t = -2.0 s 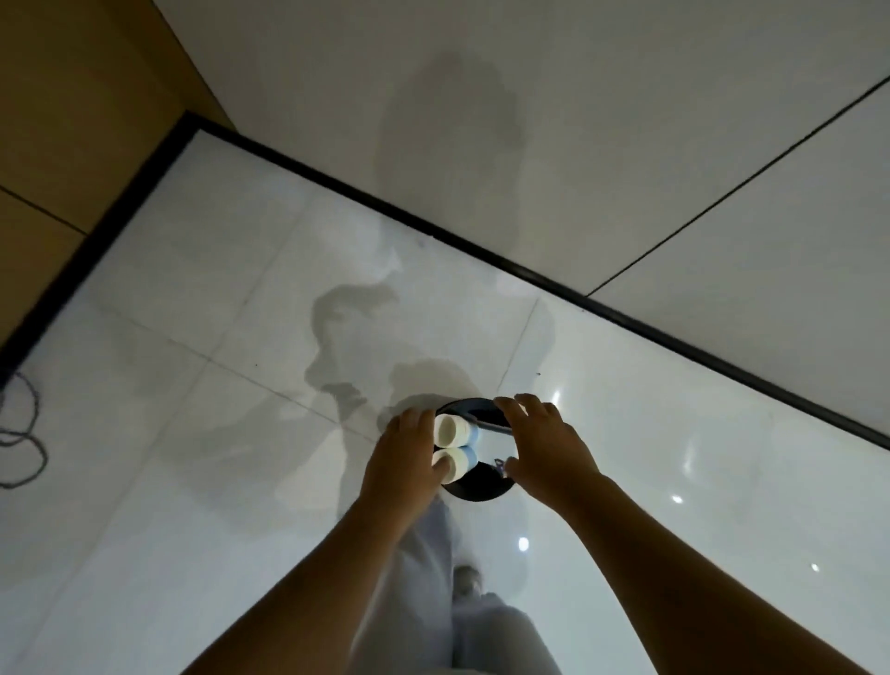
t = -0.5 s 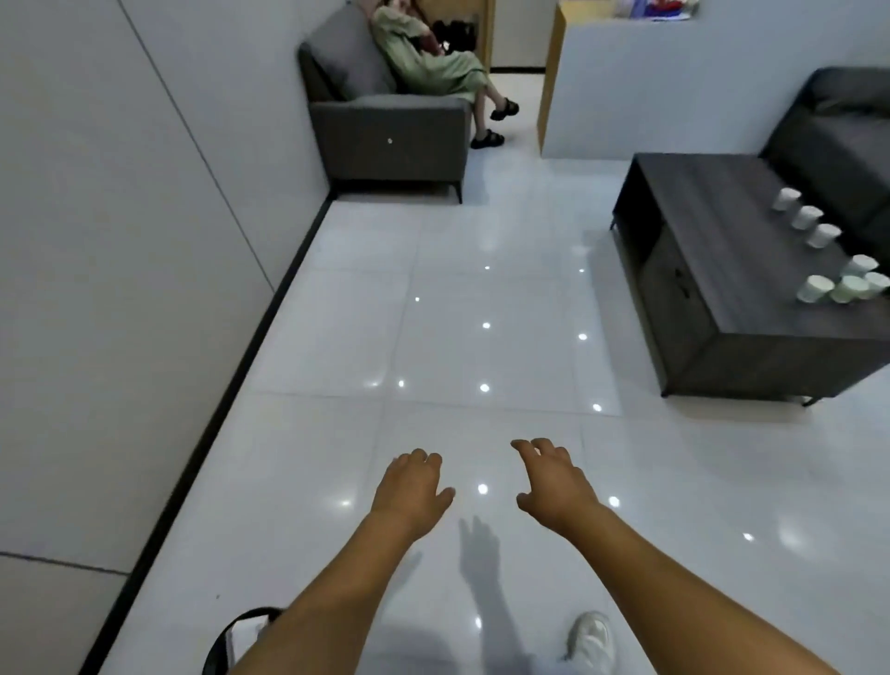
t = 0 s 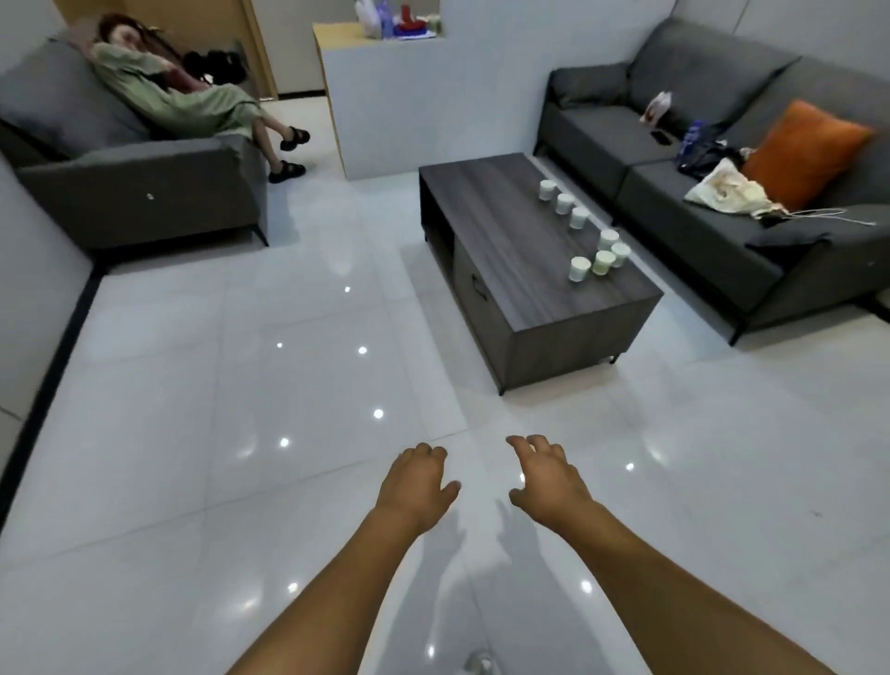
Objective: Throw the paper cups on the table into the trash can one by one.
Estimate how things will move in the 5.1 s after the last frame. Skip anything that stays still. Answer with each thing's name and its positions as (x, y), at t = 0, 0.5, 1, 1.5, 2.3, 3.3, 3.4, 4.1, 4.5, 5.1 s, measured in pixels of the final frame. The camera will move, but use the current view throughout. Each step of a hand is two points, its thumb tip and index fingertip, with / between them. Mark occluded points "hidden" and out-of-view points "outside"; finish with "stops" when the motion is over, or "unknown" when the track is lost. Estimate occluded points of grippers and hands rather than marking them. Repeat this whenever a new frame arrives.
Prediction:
white paper cup: (580, 269) (580, 269) (580, 269) (580, 269) (580, 269) (581, 268) (580, 262) (582, 229) (559, 282) (487, 453)
white paper cup: (604, 262) (604, 262) (604, 262) (604, 262) (604, 262) (599, 261) (598, 255) (585, 218) (553, 260) (463, 398)
left hand: (459, 475)/(442, 452) (565, 348)/(552, 333) (595, 277)/(585, 270) (639, 231)/(624, 227) (598, 231)/(585, 227) (588, 267)/(578, 258) (587, 261)/(577, 253) (594, 223)/(570, 218) (573, 273)/(544, 274) (498, 432)/(462, 459)
right hand: (515, 486)/(510, 432) (606, 374)/(611, 339) (629, 293)/(635, 270) (664, 243)/(662, 227) (618, 232)/(610, 224) (602, 262)/(593, 254) (602, 255)/(592, 248) (592, 218)/(574, 213) (565, 260)/(538, 259) (478, 393)/(440, 408)

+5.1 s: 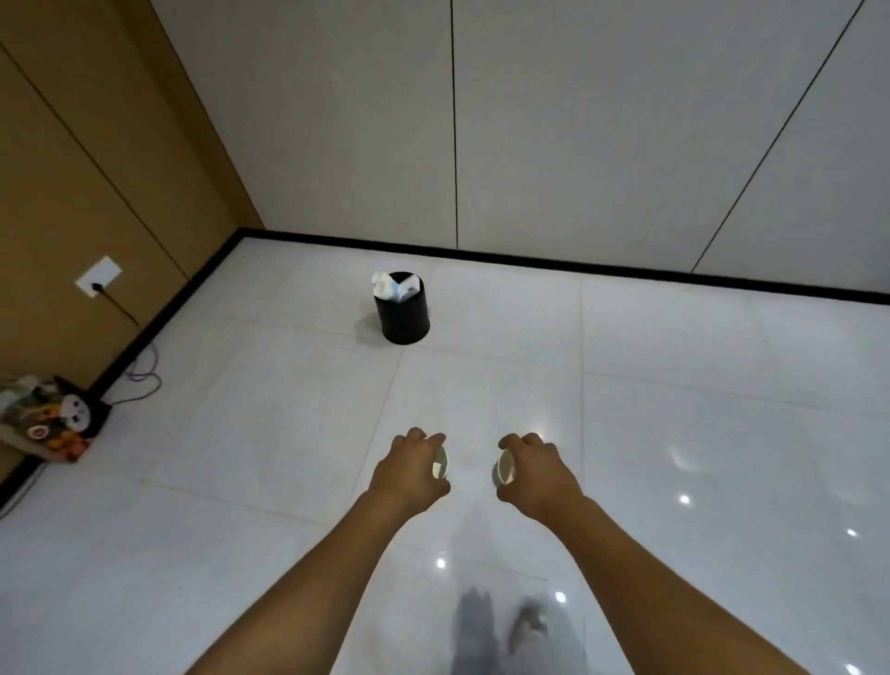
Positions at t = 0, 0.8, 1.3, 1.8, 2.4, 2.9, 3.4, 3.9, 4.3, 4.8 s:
white paper cup: (438, 462) (396, 259) (374, 215) (367, 203) (347, 233) (358, 258) (368, 279) (382, 291) (374, 276) hidden
white paper cup: (503, 469) (440, 245) (410, 199) (386, 182) (356, 216) (359, 238) (366, 264) (382, 281) (375, 268) hidden
left hand: (446, 475)/(441, 429) (403, 259)/(391, 247) (381, 212)/(368, 209) (373, 197)/(357, 202) (350, 228)/(335, 237) (359, 254)/(347, 265) (368, 275)/(356, 287) (383, 285)/(371, 298) (377, 274)/(367, 288) (381, 226)/(371, 240)
right hand: (500, 486)/(501, 439) (441, 253)/(435, 236) (413, 203)/(406, 194) (391, 185)/(379, 181) (361, 216)/(350, 218) (364, 235)/(351, 242) (370, 261)/(359, 270) (385, 277)/(373, 290) (378, 265)/(365, 277) (380, 223)/(364, 234)

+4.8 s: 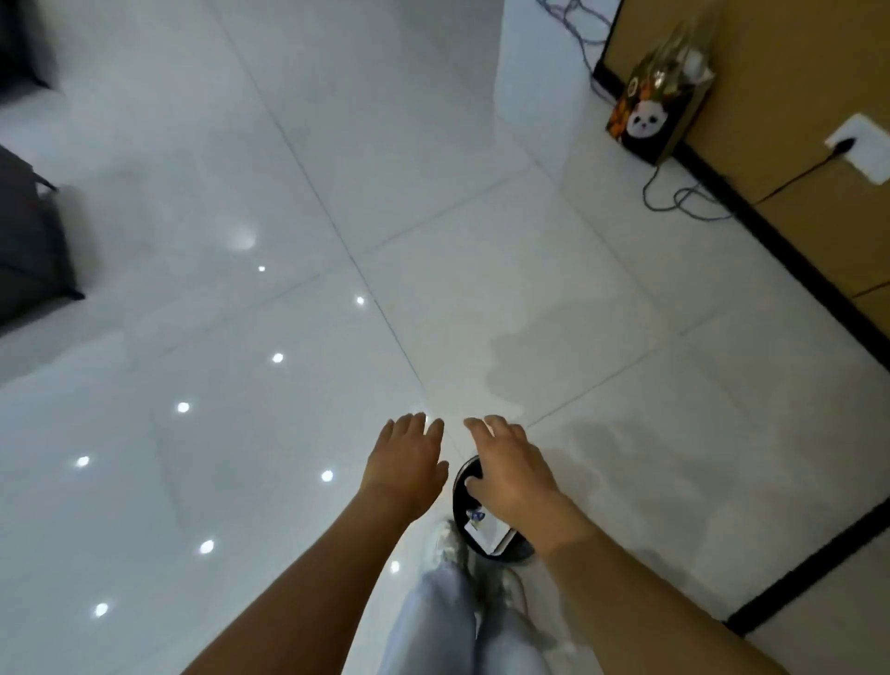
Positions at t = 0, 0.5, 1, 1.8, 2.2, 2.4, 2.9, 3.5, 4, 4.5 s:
left hand: (447, 454)/(438, 411) (197, 506)/(180, 465) outside outside outside outside outside outside outside outside
right hand: (468, 469)/(466, 411) (249, 501)/(224, 428) outside outside outside outside outside outside outside outside

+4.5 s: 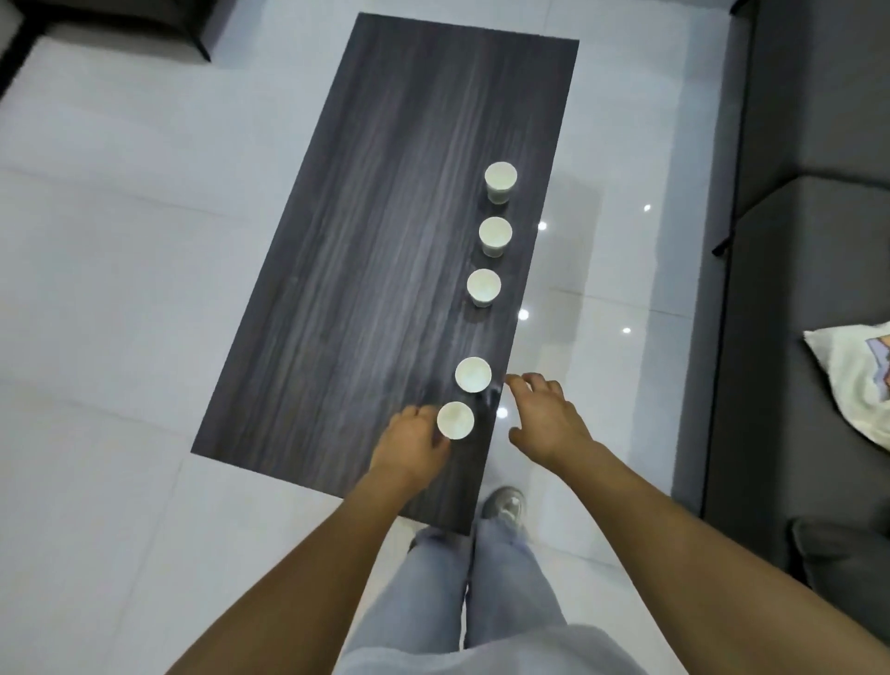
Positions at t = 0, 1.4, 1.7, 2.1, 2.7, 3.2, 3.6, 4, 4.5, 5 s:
white paper cup: (455, 420) (446, 442) (384, 488) outside outside outside outside outside outside outside
white paper cup: (473, 376) (464, 406) (408, 436) (170, 625) outside outside outside outside outside outside
left hand: (445, 433)/(432, 409) (461, 449)/(434, 421) (405, 489)/(367, 462) outside outside outside outside outside outside outside
right hand: (515, 423)/(507, 376) (473, 418)/(442, 391) (423, 445)/(380, 419) (187, 643)/(118, 613) outside outside outside outside outside outside

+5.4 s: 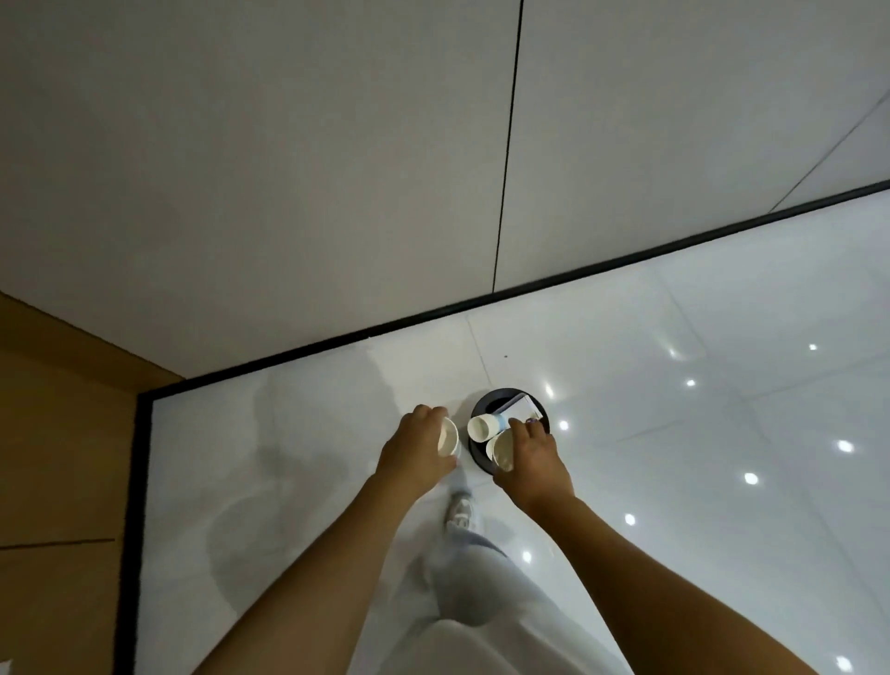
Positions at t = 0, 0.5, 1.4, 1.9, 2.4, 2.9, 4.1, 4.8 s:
white paper cup: (446, 437) (453, 364) (474, 407) (484, 419) (485, 423) (485, 423) hidden hidden
white paper cup: (502, 450) (506, 413) (492, 445) (496, 447) (499, 448) (499, 448) hidden hidden
left hand: (457, 453)/(446, 407) (457, 398)/(466, 363) (466, 428)/(485, 412) (467, 437)/(487, 429) (473, 442)/(493, 425) (472, 431)/(499, 409) outside unknown
right hand: (497, 470)/(511, 421) (491, 420)/(526, 393) (479, 446)/(506, 440) (485, 453)/(509, 443) (483, 453)/(511, 442) (478, 448)/(517, 436) outside unknown

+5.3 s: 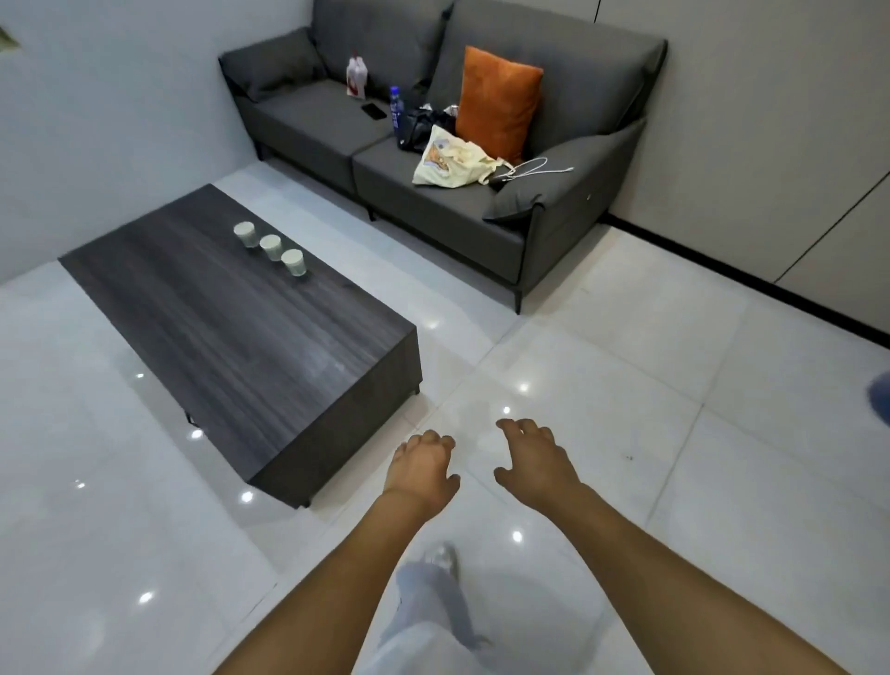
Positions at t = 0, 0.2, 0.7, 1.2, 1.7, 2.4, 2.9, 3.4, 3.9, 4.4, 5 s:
white paper cup: (293, 262) (293, 262) (293, 262) (293, 262) (293, 262) (293, 262) (293, 262) (293, 262) (291, 247) (306, 194) (438, 208)
white paper cup: (271, 246) (271, 246) (271, 246) (271, 246) (271, 246) (271, 246) (271, 246) (271, 246) (275, 231) (280, 183) (399, 210)
left hand: (458, 470)/(450, 442) (445, 375)/(438, 355) (430, 236)/(422, 227) (405, 179)/(394, 178) (339, 152)/(327, 154) (290, 166)/(279, 175) (275, 214)/(265, 226) (296, 249)/(275, 258) (295, 237)/(282, 245) (308, 183)/(295, 192) (437, 195)/(432, 209)
right hand: (497, 464)/(501, 418) (483, 373)/(486, 339) (463, 233)/(460, 214) (426, 163)/(414, 151) (357, 139)/(340, 132) (292, 150)/(271, 152) (264, 199)/(242, 206) (283, 241)/(259, 253) (280, 223)/(265, 235) (287, 174)/(271, 186) (404, 200)/(396, 216)

